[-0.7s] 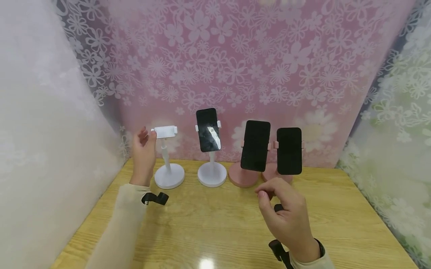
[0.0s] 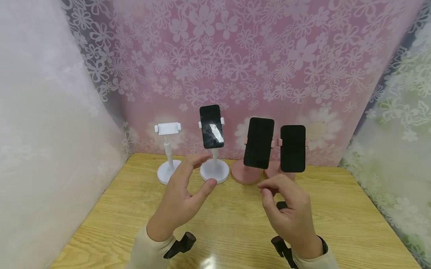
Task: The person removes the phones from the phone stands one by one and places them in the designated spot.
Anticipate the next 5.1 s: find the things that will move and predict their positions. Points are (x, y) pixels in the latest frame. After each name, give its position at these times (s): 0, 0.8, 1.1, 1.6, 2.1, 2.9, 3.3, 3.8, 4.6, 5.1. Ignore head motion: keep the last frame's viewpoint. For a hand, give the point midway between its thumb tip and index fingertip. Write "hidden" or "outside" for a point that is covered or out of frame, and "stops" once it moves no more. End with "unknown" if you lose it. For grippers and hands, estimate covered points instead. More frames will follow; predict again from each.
white phone stand: (215, 151) (215, 151) (215, 151) (215, 151) (216, 153) (217, 165) (221, 189) (225, 196) (237, 217) (231, 213)
black smartphone with light blue edge: (211, 126) (211, 126) (211, 126) (211, 126) (212, 127) (213, 141) (219, 162) (224, 170) (239, 192) (234, 190)
left hand: (219, 168) (219, 169) (226, 171) (231, 179) (229, 181) (230, 206) (234, 235) unknown
right hand: (266, 189) (263, 190) (264, 191) (273, 193) (279, 192) (271, 192) (267, 195) (264, 196) (258, 178) (253, 183)

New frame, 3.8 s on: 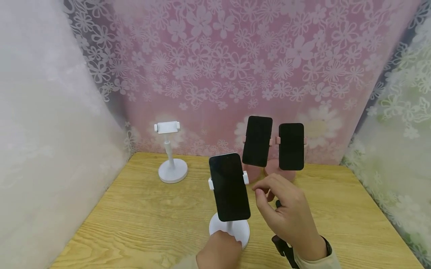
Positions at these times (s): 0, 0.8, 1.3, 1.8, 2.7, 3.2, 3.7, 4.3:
white phone stand: (221, 191) (227, 208) (221, 203) (218, 203) (220, 204) (218, 206) stops
black smartphone with light blue edge: (219, 165) (229, 184) (223, 181) (220, 181) (224, 183) (222, 184) (220, 188) (219, 188)
right hand: (260, 192) (253, 174) (249, 179) (250, 181) (253, 182) (252, 185) stops

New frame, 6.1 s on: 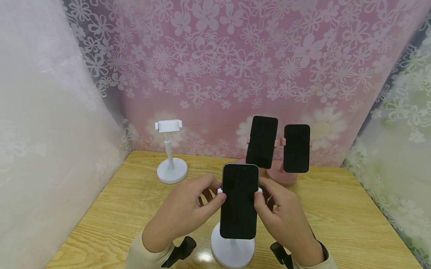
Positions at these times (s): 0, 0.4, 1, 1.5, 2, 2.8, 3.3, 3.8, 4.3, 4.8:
right hand: (257, 186) (260, 191) (260, 190) (257, 175) (227, 173) (224, 173) (227, 173) (228, 173) (227, 177) (229, 177)

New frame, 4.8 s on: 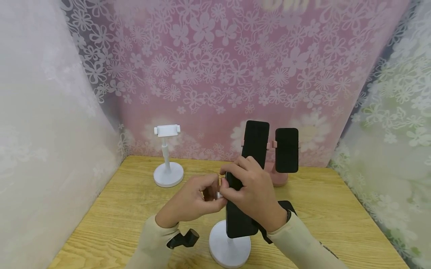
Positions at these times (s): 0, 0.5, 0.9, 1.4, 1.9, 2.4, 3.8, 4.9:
black smartphone with light blue edge: (242, 203) (242, 205) (241, 205) (242, 205) (241, 205) (240, 209) (317, 253) (322, 230)
right hand: (228, 176) (230, 177) (230, 175) (231, 177) (229, 181) (227, 189) (304, 226) (305, 206)

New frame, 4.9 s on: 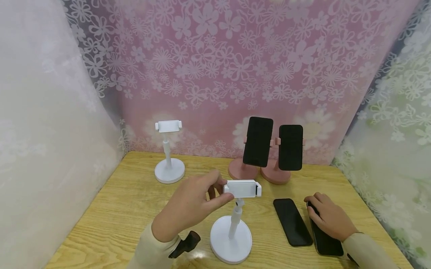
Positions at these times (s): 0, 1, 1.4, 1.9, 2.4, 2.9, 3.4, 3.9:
black smartphone with light blue edge: (325, 229) (317, 222) (316, 222) (321, 222) stops
right hand: (308, 204) (299, 203) (297, 196) (281, 182) (278, 179) (268, 181) stops

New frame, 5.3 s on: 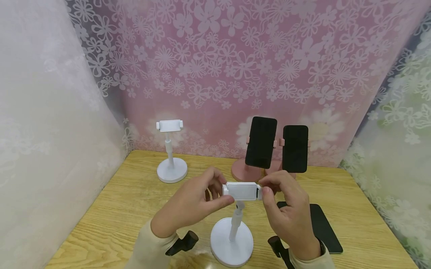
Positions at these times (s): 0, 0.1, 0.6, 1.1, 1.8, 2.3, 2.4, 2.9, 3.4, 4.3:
white phone stand: (236, 220) (236, 221) (237, 223) (214, 188) (208, 176) (207, 175) (207, 175) (211, 161) (212, 152) (211, 151)
left hand: (233, 192) (235, 194) (236, 197) (219, 166) (202, 147) (220, 205) (221, 212) (222, 204) (222, 188) (217, 181)
right hand: (267, 185) (267, 185) (269, 185) (270, 185) (269, 185) (272, 185) (272, 186) (271, 187) (267, 187) (253, 189)

